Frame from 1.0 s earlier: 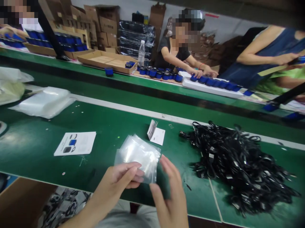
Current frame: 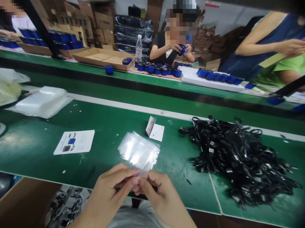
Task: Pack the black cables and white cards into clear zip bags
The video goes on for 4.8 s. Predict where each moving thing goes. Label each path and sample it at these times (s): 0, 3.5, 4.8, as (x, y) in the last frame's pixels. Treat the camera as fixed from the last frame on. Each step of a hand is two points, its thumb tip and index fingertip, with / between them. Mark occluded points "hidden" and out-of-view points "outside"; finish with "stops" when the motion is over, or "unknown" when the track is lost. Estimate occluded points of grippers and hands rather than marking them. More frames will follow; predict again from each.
clear zip bag: (139, 170) (138, 150) (132, 139)
left hand: (137, 178)/(144, 172) (127, 158)/(124, 169) (124, 143)/(125, 152)
right hand: (137, 177)/(134, 188) (154, 143)/(153, 149) unknown

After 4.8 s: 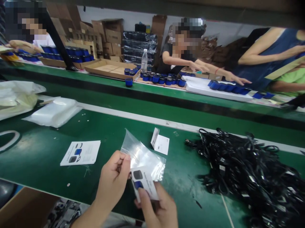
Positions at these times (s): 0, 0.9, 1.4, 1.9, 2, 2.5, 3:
clear zip bag: (136, 152) (144, 173) (135, 167) (139, 174) (139, 175) (138, 172) (144, 178)
white printed card: hidden (142, 175) (134, 166) (138, 175) (138, 175) (137, 172) (142, 178)
coiled black cable: hidden hidden (198, 144) (163, 182) (162, 182) (156, 185) (146, 183)
left hand: (128, 156)/(129, 166) (146, 191)/(148, 200) (145, 179)/(145, 190) (146, 180)/(147, 192) (145, 183)/(146, 193) (143, 181)/(144, 191) (150, 201)/(151, 198)

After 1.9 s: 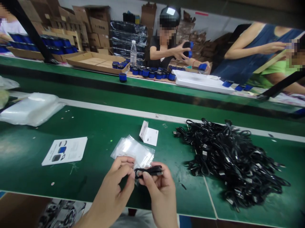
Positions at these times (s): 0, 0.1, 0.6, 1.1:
coiled black cable: (149, 171) (148, 170) (142, 174) (133, 173)
left hand: (133, 171)/(135, 181) (132, 173)/(134, 183) (130, 172)/(132, 182) (136, 189)/(138, 186)
right hand: (146, 170)/(151, 164) (146, 172)/(153, 164) (148, 181)/(144, 173) (141, 178)/(134, 184)

